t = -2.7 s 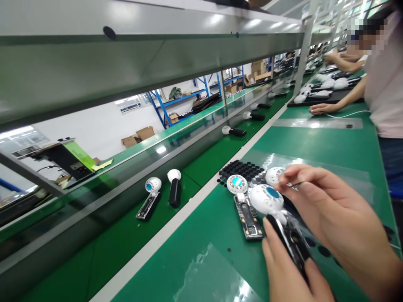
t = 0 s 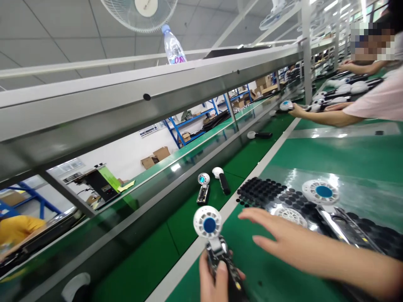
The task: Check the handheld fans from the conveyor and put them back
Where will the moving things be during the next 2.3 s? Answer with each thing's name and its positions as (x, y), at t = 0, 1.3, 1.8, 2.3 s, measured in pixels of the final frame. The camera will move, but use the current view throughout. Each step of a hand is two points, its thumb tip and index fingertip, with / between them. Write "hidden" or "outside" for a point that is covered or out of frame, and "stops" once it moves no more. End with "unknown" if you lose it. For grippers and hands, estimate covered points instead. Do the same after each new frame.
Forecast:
white-headed handheld fan with black handle: (218, 252) (189, 222) stops
white-headed handheld fan with black handle: (221, 180) outside outside outside
left hand: (220, 253)/(212, 248) (211, 254)/(256, 271) (244, 276)/(280, 297) (244, 278)/(280, 299)
right hand: (256, 236)/(239, 217) outside/(279, 299) unknown

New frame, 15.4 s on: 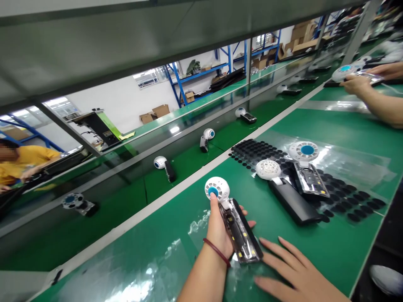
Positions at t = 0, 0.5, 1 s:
left hand: (212, 191)/(237, 205) (220, 196)/(228, 198) (221, 196)/(228, 199)

